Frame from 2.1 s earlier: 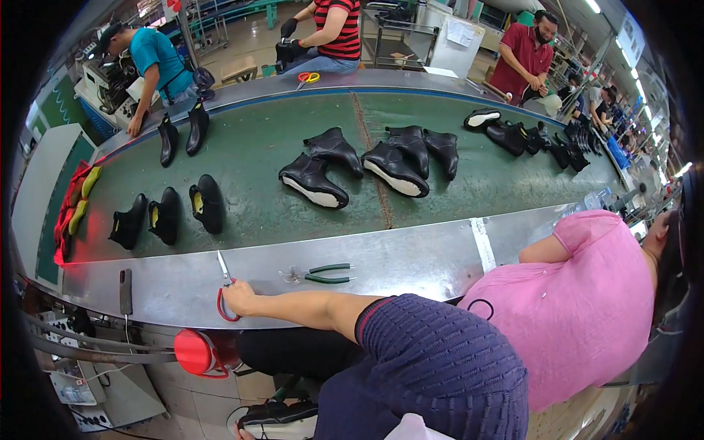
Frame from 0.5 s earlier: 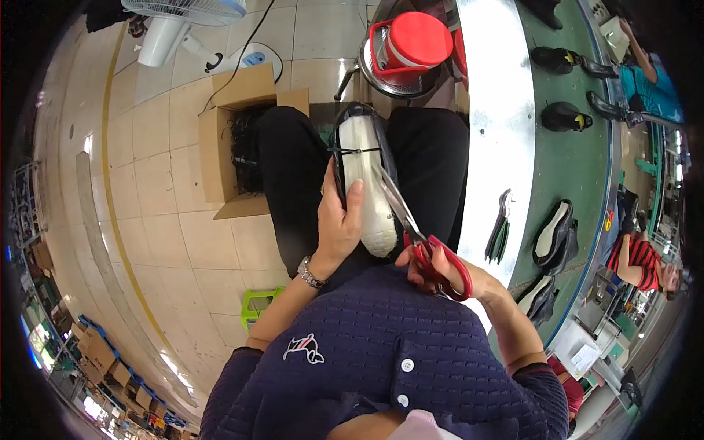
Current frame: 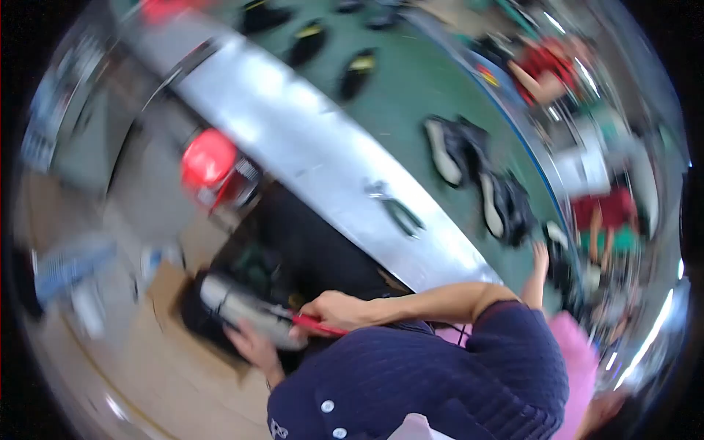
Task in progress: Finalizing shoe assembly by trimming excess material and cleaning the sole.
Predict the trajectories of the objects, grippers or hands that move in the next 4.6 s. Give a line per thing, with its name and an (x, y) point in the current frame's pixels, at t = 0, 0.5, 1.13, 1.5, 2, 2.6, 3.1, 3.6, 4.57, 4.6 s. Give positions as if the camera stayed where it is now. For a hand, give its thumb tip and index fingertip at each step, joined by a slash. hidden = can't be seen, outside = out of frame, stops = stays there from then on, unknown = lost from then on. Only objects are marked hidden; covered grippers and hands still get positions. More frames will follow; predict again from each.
red-handled scissors: (303, 321) (312, 230) (316, 235) (302, 231) (305, 217) (307, 222) (279, 176) (282, 184) (299, 168) (300, 167)
black ankle boot with white sole: (251, 311) hidden hidden hidden hidden hidden (267, 324) stops
left hand: (240, 318)/(231, 308) (292, 261)/(273, 230) (307, 254)/(310, 246) (299, 246)/(300, 244) (290, 229)/(292, 220) (294, 226)/(288, 224) (270, 183)/(262, 190) (278, 198)/(272, 220) (293, 180)/(290, 193) (295, 180)/(291, 194)
right hand: (295, 328)/(317, 327) (338, 234)/(308, 267) (352, 235)/(331, 276) (360, 219)/(332, 243) (359, 224)/(350, 235) (358, 223)/(353, 228) (309, 163)/(303, 164) (313, 175)/(306, 178) (329, 151)/(328, 164) (331, 151)/(328, 162)

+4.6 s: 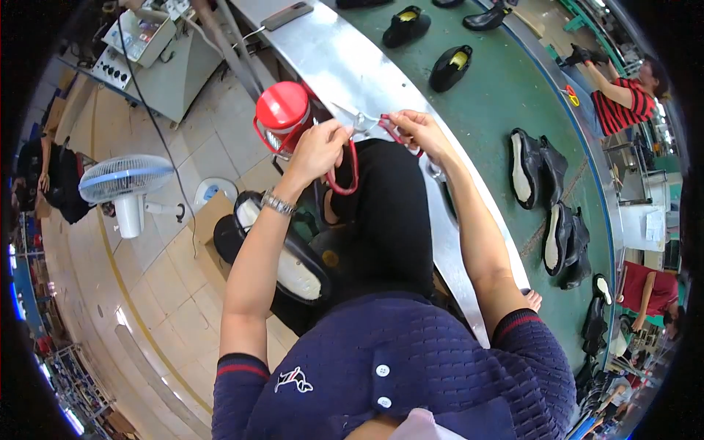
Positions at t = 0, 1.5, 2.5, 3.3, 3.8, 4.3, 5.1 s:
red-handled scissors: (362, 126) (343, 104) (379, 112) stops
green-handled lasting pliers: (442, 185) (442, 185) (450, 184) (380, 222) (389, 170) (351, 168) (338, 144)
black ankle boot with white sole: (283, 255) (283, 255) (286, 246) (307, 225) (316, 178) (297, 167) (299, 180)
left hand: (352, 132)/(346, 147) (329, 115)/(337, 131) (291, 247)/(260, 223) (176, 292)/(174, 283) (291, 186)/(270, 155) (286, 130)/(274, 141) (321, 193)/(299, 163)
right hand: (393, 116)/(389, 126) (384, 93)/(377, 104) (445, 200)/(459, 177) (371, 241)/(370, 230) (381, 181)/(376, 170) (350, 180)/(342, 147) (356, 160)/(331, 132)

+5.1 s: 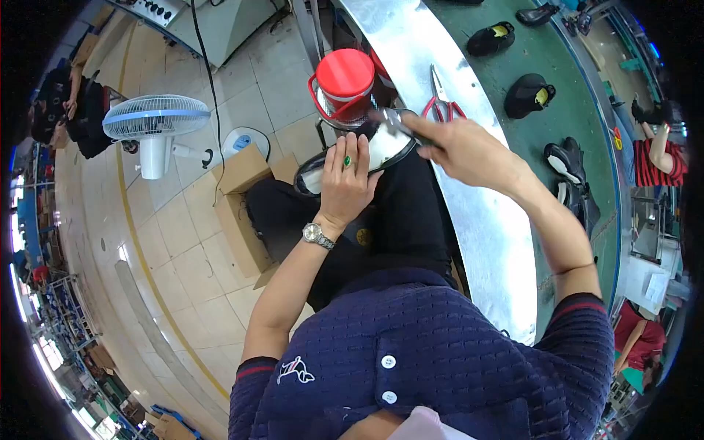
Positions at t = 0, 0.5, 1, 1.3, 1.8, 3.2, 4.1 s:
green-handled lasting pliers: (409, 131) (407, 131) (389, 134) (377, 132) (342, 127) (341, 220) (288, 249)
black ankle boot with white sole: (357, 155) (362, 151) (361, 151) (359, 149) (351, 148) (322, 216) (317, 218)
left hand: (375, 172)/(362, 137) (378, 169)/(365, 137) (379, 168)/(365, 137) (379, 166)/(365, 141) (354, 176)/(339, 144) (338, 231)/(297, 202) (299, 218)/(314, 195)
right hand: (423, 151)/(404, 116) (410, 133)/(408, 102) (397, 148)/(389, 111) (393, 150)/(382, 112) (381, 150)/(368, 103) (392, 222)/(380, 187) (364, 238)/(328, 220)

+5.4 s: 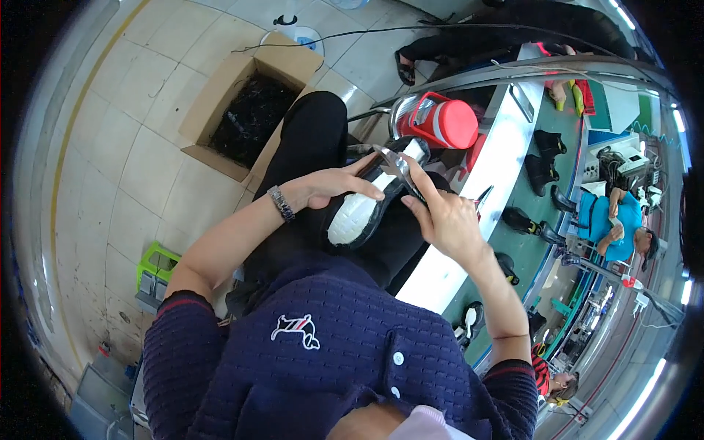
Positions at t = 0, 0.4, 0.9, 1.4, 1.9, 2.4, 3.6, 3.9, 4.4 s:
green-handled lasting pliers: (405, 176) (399, 219) (388, 230) (365, 195) (386, 194) (409, 181) (400, 184) (375, 215) (372, 219)
left hand: (383, 196)/(380, 157) (356, 169)/(373, 168) (365, 195)/(366, 169) (361, 214)/(368, 166) (361, 189)/(366, 165) unknown
right hand: (408, 202)/(411, 155) (416, 235)/(391, 202) (402, 250)/(383, 211) (384, 219)/(372, 179) (384, 214)/(387, 181) (400, 208)/(410, 167) (413, 220)/(417, 175) (390, 247)/(388, 202) (379, 247)/(377, 208)

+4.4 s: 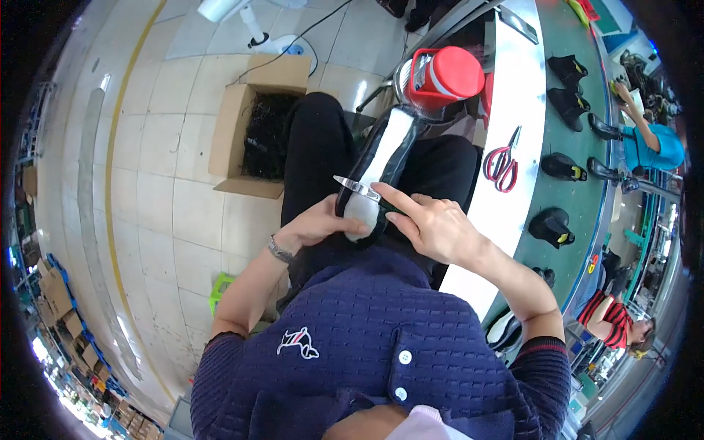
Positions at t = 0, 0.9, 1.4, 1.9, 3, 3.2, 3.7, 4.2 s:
green-handled lasting pliers: (376, 197) (491, 227) (487, 241) stops
black ankle boot with white sole: (378, 174) (469, 153) (527, 211) (562, 282) (548, 275) stops
left hand: (365, 228)/(371, 207) (442, 218)/(454, 123) (500, 256)/(527, 213) unknown
right hand: (396, 222)/(380, 184) (478, 238)/(497, 229) (475, 260)/(518, 226) (553, 282)/(554, 289) (475, 274)/(485, 279) (476, 275)/(486, 280) (479, 274)/(489, 278) (468, 276)/(470, 274)

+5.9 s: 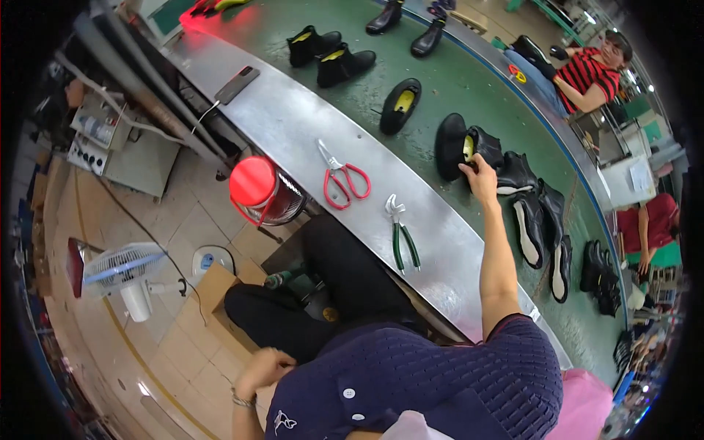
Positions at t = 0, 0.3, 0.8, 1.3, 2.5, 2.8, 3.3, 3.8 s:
black ankle boot with yellow last: (453, 146) (422, 189) (314, 273) (345, 227) (343, 208) (354, 180) (395, 195) (402, 199)
left hand: (295, 371)/(294, 363) (331, 297)/(314, 242) (326, 313)/(289, 258) (357, 279)/(315, 218) (329, 211)/(316, 182) (362, 214)/(327, 167) (405, 194)/(374, 167) (412, 193)/(386, 172)
right hand: (459, 164)/(470, 159) (441, 146)/(449, 152) (275, 237)/(294, 243) (368, 240)/(357, 220) (355, 223)/(359, 199) (391, 206)/(378, 182) (415, 192)/(420, 189) (423, 197)/(439, 191)

